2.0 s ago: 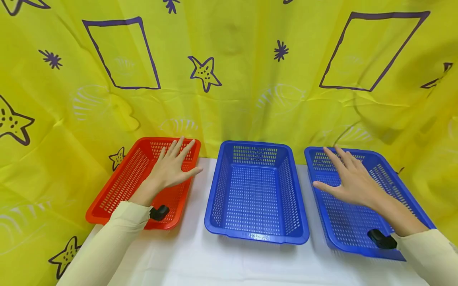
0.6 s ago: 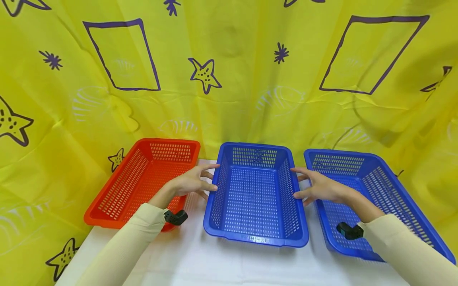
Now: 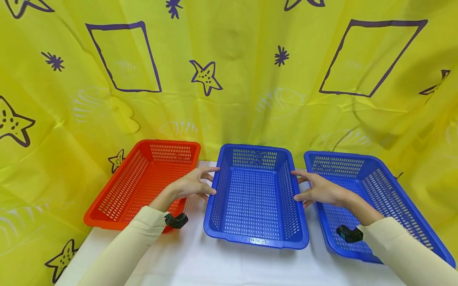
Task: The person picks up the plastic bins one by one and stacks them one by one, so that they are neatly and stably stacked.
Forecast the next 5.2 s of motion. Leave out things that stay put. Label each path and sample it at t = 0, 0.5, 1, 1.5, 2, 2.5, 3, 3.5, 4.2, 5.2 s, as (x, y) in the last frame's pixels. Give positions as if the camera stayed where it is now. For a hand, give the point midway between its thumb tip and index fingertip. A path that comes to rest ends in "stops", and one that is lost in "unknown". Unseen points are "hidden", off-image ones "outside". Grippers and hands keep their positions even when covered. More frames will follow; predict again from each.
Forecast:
blue plastic basket: (255, 195) (254, 195) (253, 188) (247, 174) (230, 169) (184, 165) (149, 162) (137, 165) (144, 178) (152, 185)
left hand: (221, 181) (219, 181) (213, 173) (204, 157) (184, 154) (143, 150) (112, 145) (100, 149) (114, 165) (122, 174)
right hand: (296, 186) (296, 186) (299, 176) (300, 160) (283, 155) (239, 152) (202, 149) (186, 153) (187, 167) (196, 173)

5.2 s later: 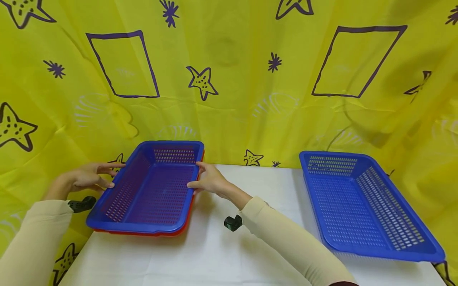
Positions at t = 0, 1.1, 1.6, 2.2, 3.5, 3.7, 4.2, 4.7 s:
red plastic basket: (150, 191) (150, 191) (151, 191) (152, 191) (200, 196) (214, 196) (241, 198) (249, 198)
blue plastic basket: (151, 187) (153, 189) (152, 189) (153, 189) (200, 192) (214, 193) (241, 195) (250, 194)
left hand: (122, 176) (123, 178) (123, 179) (124, 179) (167, 183) (178, 184) (203, 185) (212, 184)
right hand: (194, 174) (195, 177) (195, 178) (195, 178) (242, 183) (255, 184) (281, 185) (290, 185)

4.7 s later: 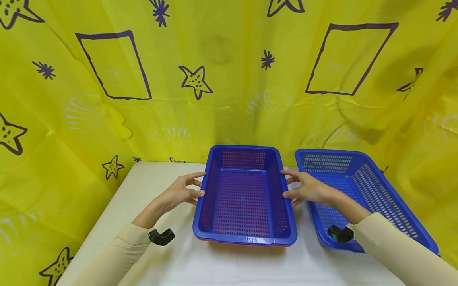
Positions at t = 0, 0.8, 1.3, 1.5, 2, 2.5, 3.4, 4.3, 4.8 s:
left hand: (208, 184) (214, 159) (243, 144) (259, 149) (298, 158) (316, 163) (315, 178) (315, 185) (315, 183)
right hand: (285, 184) (304, 164) (326, 155) (342, 155) (372, 160) (389, 167) (388, 185) stops

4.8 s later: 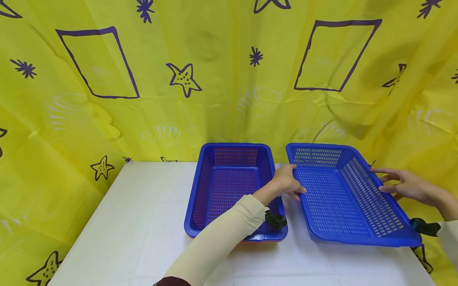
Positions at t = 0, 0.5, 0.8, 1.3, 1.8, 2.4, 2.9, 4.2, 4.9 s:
blue plastic basket: (343, 192) (345, 184) (348, 178) (346, 174) (320, 170) (281, 167) (252, 169) (238, 180) (236, 186)
left hand: (305, 179) (302, 168) (302, 160) (296, 153) (270, 151) (233, 152) (208, 156) (199, 168) (199, 174)
right hand: (376, 178) (384, 171) (390, 163) (390, 158) (364, 153) (328, 148) (299, 150) (280, 165) (277, 171)

